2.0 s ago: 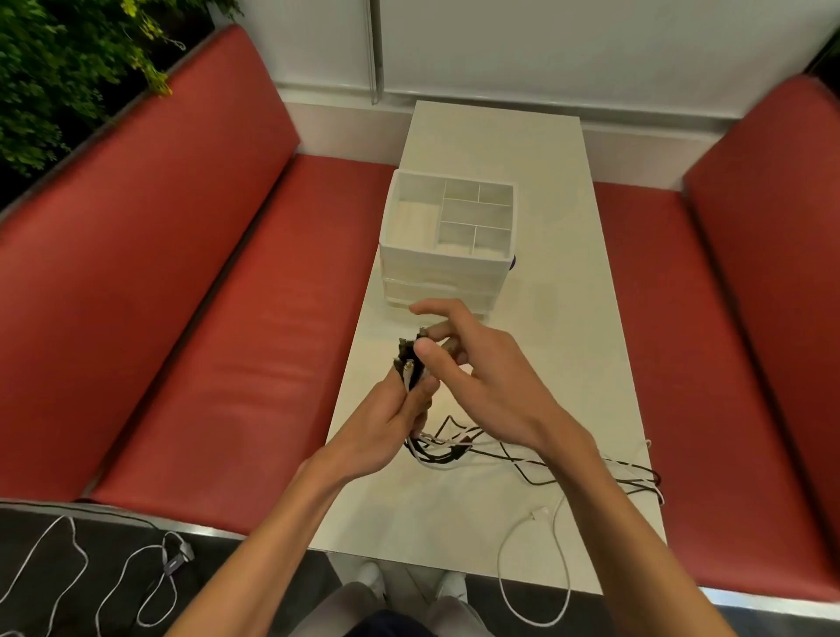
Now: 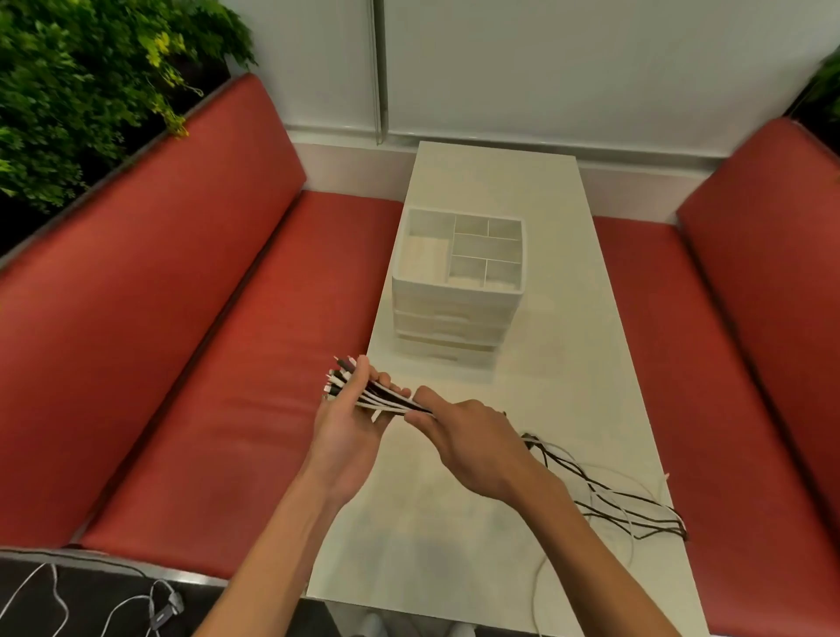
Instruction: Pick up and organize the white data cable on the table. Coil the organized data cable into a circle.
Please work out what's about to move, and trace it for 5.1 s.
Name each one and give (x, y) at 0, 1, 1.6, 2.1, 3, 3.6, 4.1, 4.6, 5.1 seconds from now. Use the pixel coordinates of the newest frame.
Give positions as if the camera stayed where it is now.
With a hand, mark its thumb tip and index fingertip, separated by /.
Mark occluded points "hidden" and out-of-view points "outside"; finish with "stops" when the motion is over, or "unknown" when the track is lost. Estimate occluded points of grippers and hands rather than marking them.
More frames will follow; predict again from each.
bundle of black and white data cables: (400, 403) (418, 421) (433, 381) (441, 382) (476, 419) (470, 428) (422, 442) (364, 416) (327, 431)
left hand: (367, 364)/(384, 377) (452, 359)/(424, 442) (410, 360)/(361, 394) (404, 369)/(355, 395) (400, 402)/(356, 441) (421, 435)/(377, 481) (401, 415)/(376, 469) (340, 428)/(338, 421) (403, 453)/(419, 456)
right hand: (408, 414)/(412, 410) (444, 417)/(445, 402) (435, 400)/(458, 395) (471, 413)/(484, 412) (693, 552)/(690, 513) (538, 458)/(524, 429) (412, 475)/(446, 391) (365, 431)/(380, 413) (411, 386)/(381, 371)

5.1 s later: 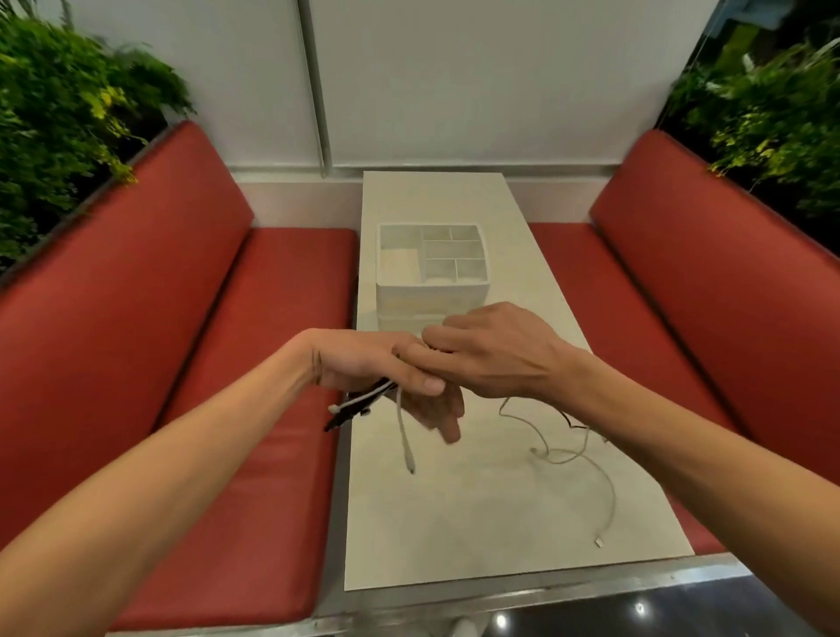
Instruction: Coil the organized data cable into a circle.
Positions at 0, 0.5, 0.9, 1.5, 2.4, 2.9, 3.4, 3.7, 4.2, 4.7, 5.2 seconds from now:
bundle of black and white data cables: (374, 394) (456, 327) (438, 335) (436, 313) (421, 323) (419, 331) (471, 332) (460, 285) (449, 258) (445, 228) (437, 243)
left hand: (443, 394)/(450, 404) (437, 321)/(421, 344) (414, 342)/(389, 342) (415, 319)/(404, 330) (447, 350)/(427, 326) (461, 326)/(511, 356) (505, 362)/(509, 405) (468, 309)/(431, 315) (432, 228)/(396, 268) (399, 183)/(391, 230) (416, 224)/(433, 202)
right hand: (437, 346)/(410, 339) (476, 328)/(486, 339) (458, 321)/(489, 355) (467, 303)/(458, 320) (430, 309)/(434, 310) (448, 297)/(440, 293) (482, 296)/(481, 297) (478, 300)/(482, 284) (475, 282)/(470, 268) (490, 286)/(500, 296) (481, 306)/(506, 336)

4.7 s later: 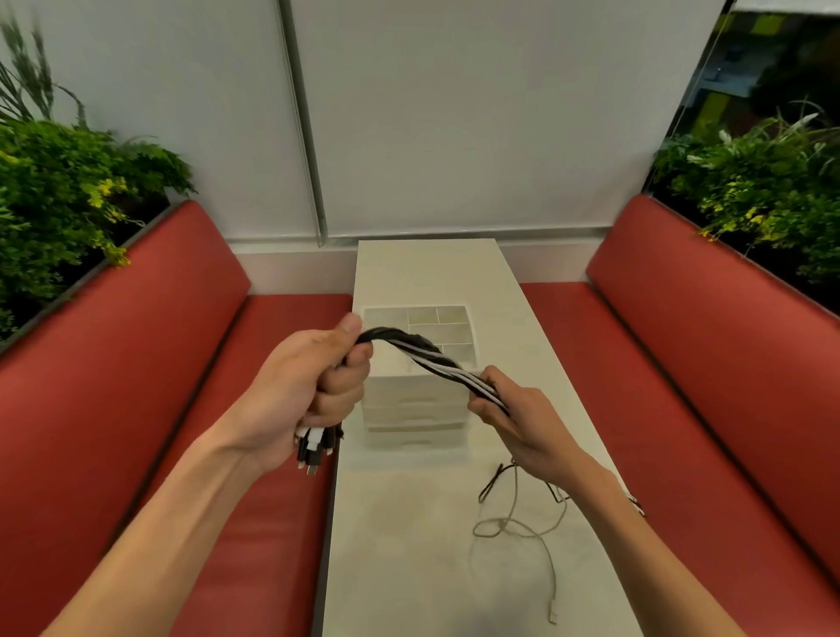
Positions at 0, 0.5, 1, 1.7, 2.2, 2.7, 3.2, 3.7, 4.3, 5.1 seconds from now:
bundle of black and white data cables: (413, 345) (409, 355) (404, 370) (389, 370) (356, 413) (381, 411) (382, 469) (445, 383) (401, 368) (369, 392)
left hand: (354, 312)/(345, 363) (378, 349)/(399, 319) (432, 411)/(419, 312) (415, 386)/(452, 391) (354, 399)/(330, 404) (399, 435)/(393, 407) (441, 478)/(465, 511) (437, 384)/(399, 408) (422, 388)/(442, 383) (412, 402)/(420, 348)
right hand: (471, 399)/(482, 407) (463, 415)/(493, 450) (440, 423)/(465, 445) (394, 379)/(364, 370) (374, 408)/(380, 399) (372, 411)/(361, 402) (445, 381)/(413, 405) (453, 385)/(474, 398) (444, 373)/(442, 405) (407, 403)/(405, 424)

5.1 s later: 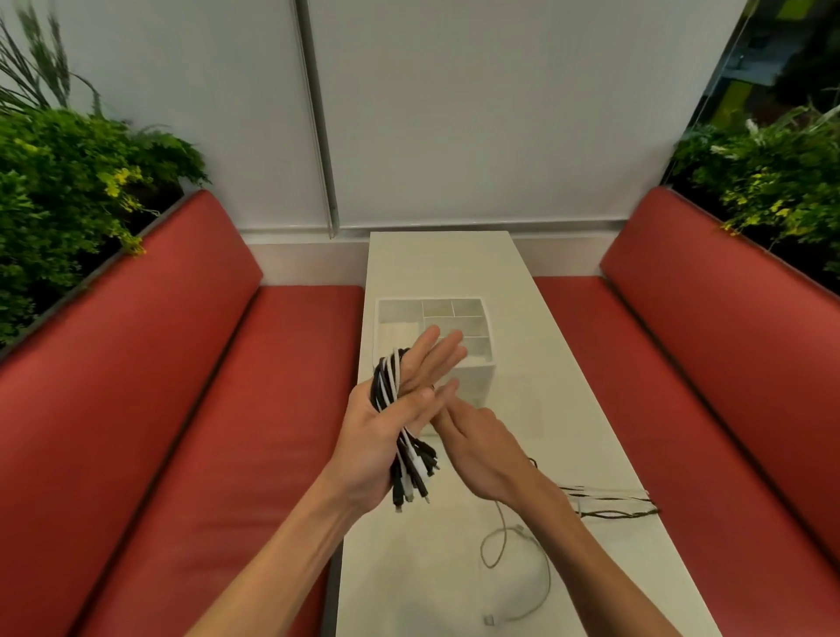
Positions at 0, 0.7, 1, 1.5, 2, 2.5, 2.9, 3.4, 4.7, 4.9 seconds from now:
bundle of black and white data cables: (388, 384) (422, 381) (448, 414) (452, 402) (437, 414) (426, 407) (426, 408) (427, 404) (408, 405) (409, 420)
left hand: (433, 395)/(442, 340) (411, 418)/(446, 329) (451, 455)/(491, 451) (489, 430)/(477, 435) (455, 402)/(443, 416) (432, 428)/(408, 416) (439, 395)/(432, 405) (456, 404)/(452, 417) (406, 360)/(394, 388) (406, 376)/(394, 405)
right hand: (427, 396)/(424, 416) (481, 417)/(490, 440) (477, 412)/(509, 461) (490, 357)/(447, 389) (445, 382)/(453, 411) (430, 376)/(435, 404) (432, 375)/(440, 403) (449, 369)/(444, 393) (498, 412)/(482, 432) (446, 407)/(443, 371)

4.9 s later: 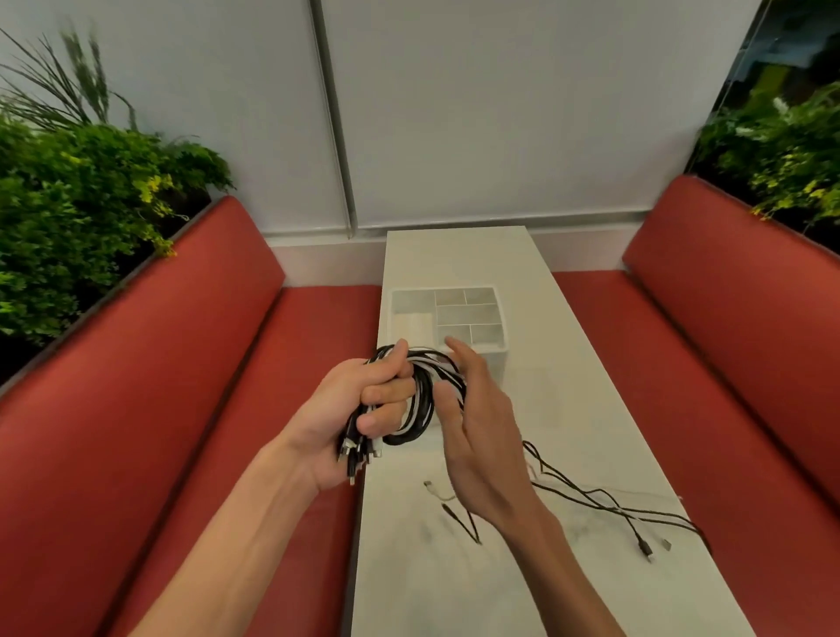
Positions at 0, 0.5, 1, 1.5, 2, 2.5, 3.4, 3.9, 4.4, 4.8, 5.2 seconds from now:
bundle of black and white data cables: (413, 391) (389, 413) (422, 353) (432, 344) (418, 329) (399, 328) (383, 320) (380, 316) (344, 313) (403, 319) (434, 347)
left hand: (409, 347)/(398, 374) (382, 358)/(381, 408) (422, 299)/(402, 340) (436, 299)/(400, 339) (405, 276)/(401, 316) (371, 272)/(376, 312) (409, 309)/(430, 315) (412, 318)/(422, 309) (376, 308)/(380, 305) (420, 331)/(430, 290) (449, 368)/(428, 358)
right hand: (450, 380)/(448, 347) (444, 372)/(463, 414) (482, 383)/(493, 394) (521, 329)/(513, 351) (480, 327)/(488, 347) (467, 341)/(454, 360) (455, 364)/(460, 395) (451, 371)/(463, 390) (454, 382)/(441, 394) (449, 357)/(463, 388) (442, 382)/(449, 400)

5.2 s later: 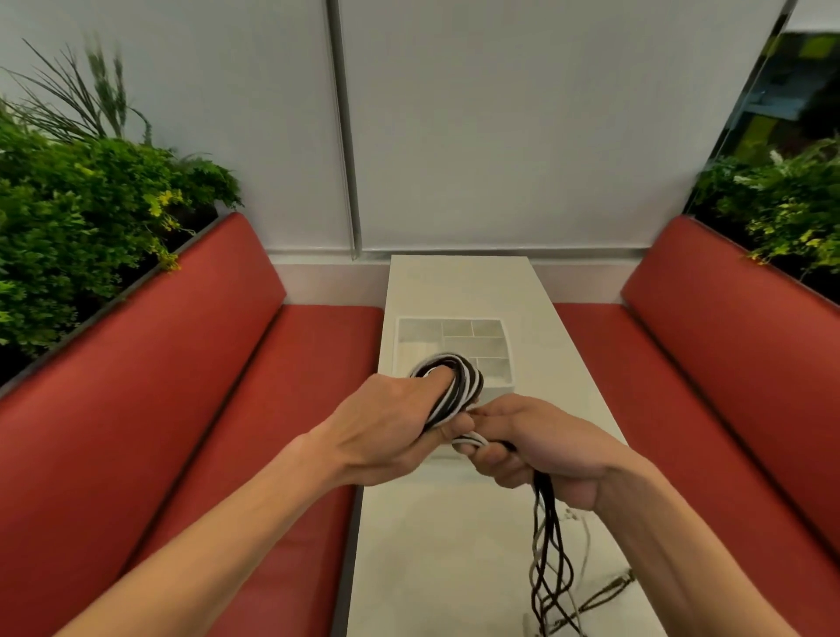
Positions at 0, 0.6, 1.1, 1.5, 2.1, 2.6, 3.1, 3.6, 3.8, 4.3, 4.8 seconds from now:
bundle of black and white data cables: (453, 387) (458, 397) (473, 408) (470, 374) (459, 391) (430, 371) (417, 347) (428, 345) (417, 340) (386, 334) (424, 347)
left hand: (471, 413)/(445, 397) (485, 423)/(447, 401) (489, 362)/(462, 405) (471, 321)/(450, 361) (449, 339)/(441, 375) (405, 322)/(405, 355) (382, 303)/(389, 332) (401, 296)/(403, 330) (389, 292)/(392, 326) (385, 299)/(408, 301) (437, 364)/(436, 349)
right hand: (458, 424)/(467, 444) (487, 409)/(497, 420) (521, 369)/(515, 399) (541, 375)/(497, 428) (522, 406)/(491, 428) (498, 426)/(504, 469) (508, 413)/(502, 377) (471, 423)/(478, 420) (470, 402)/(484, 406) (467, 392)/(458, 420) (440, 417)/(430, 395)

